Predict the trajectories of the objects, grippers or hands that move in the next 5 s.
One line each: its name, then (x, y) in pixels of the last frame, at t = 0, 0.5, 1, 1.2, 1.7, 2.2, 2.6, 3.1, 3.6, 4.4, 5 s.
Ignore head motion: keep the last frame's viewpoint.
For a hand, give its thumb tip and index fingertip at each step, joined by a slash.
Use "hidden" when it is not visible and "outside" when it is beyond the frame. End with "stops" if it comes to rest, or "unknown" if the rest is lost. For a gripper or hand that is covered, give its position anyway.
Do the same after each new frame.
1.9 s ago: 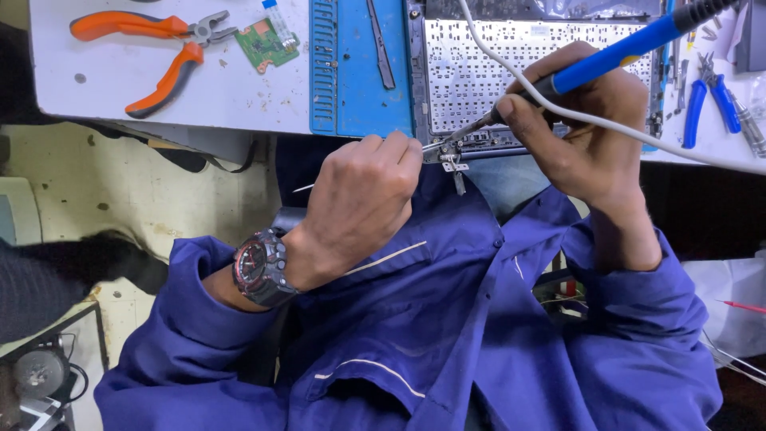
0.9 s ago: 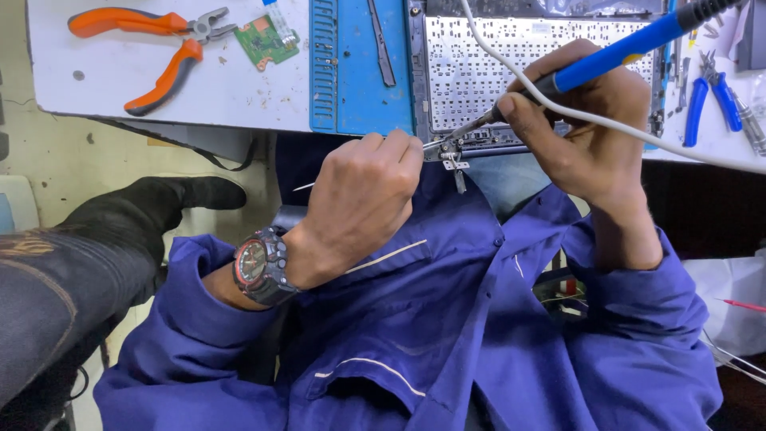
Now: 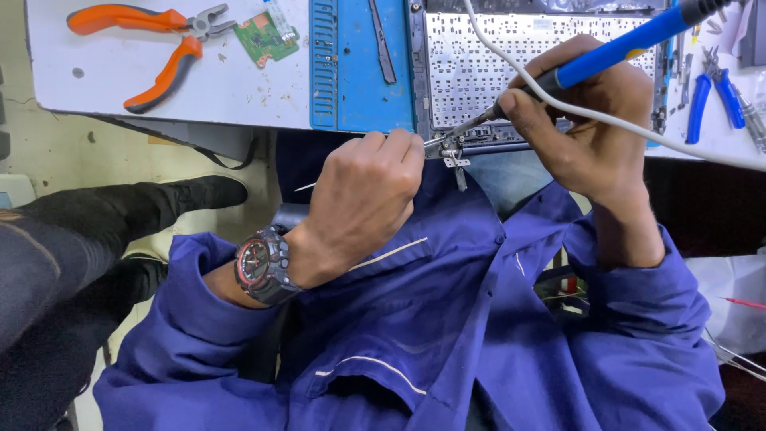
left hand: (393, 174)/(404, 169) (395, 171)/(405, 164) (400, 162)/(405, 167) (402, 161)/(407, 169) stops

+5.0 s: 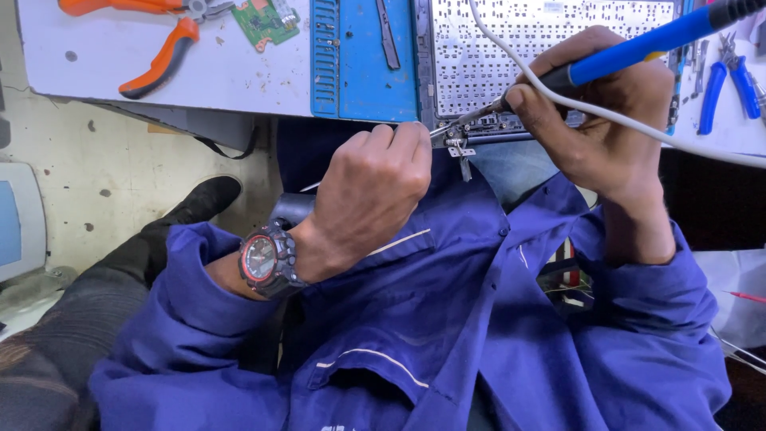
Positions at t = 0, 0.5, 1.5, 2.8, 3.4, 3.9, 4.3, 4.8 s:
left hand: (404, 146)/(409, 154) (403, 147)/(408, 158) (405, 148)/(409, 156) (409, 144)/(411, 151) (406, 144)/(411, 156) (413, 140)/(413, 145) (417, 138)/(415, 142) (422, 133)/(418, 128)

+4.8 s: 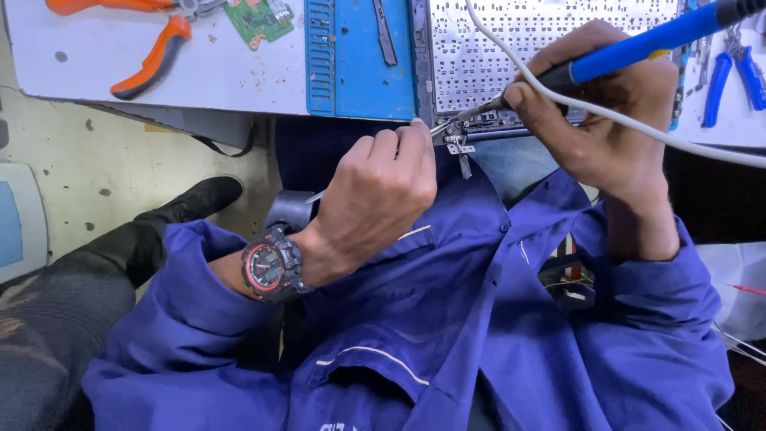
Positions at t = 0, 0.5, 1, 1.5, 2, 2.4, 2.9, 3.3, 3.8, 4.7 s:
left hand: (419, 133)/(415, 127) (421, 133)/(414, 126) (418, 130)/(415, 122) (417, 132)/(418, 122) (419, 131)/(419, 123) (418, 130)/(418, 122) (420, 130)/(416, 122) (410, 123)/(409, 119) (399, 120)/(402, 119) (402, 124)/(407, 121)

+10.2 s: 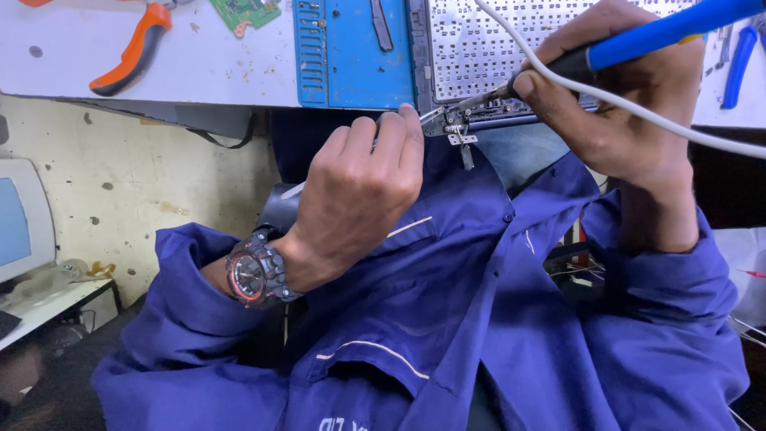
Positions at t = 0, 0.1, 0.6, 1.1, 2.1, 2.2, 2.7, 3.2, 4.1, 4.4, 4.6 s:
blue soldering iron: (632, 42) (632, 42) (632, 40) (629, 37) (631, 39) (630, 40) (628, 40) (627, 37) (680, 61) (678, 70) (700, 78)
silver metal tweezers: (429, 115) (428, 115) (428, 116) (427, 116) (429, 116) (429, 117) (429, 116) (424, 117) (413, 119) (386, 102) (401, 94)
left hand: (400, 120)/(403, 113) (400, 120)/(403, 113) (402, 120)/(404, 114) (401, 118)/(404, 116) (400, 122)/(405, 112) (401, 122)/(406, 113) (399, 120)/(404, 113) (397, 128)/(403, 111) (399, 123)/(404, 82) (367, 115)/(376, 72) (383, 109)/(400, 60)
right hand: (516, 64)/(540, 68) (517, 63)/(541, 66) (514, 59)/(538, 66) (514, 60)/(538, 58) (512, 61)/(536, 58) (510, 61)/(535, 62) (510, 62)/(534, 59) (508, 62)/(533, 60) (652, 86)/(649, 60) (637, 107)/(634, 82) (657, 111)/(657, 89)

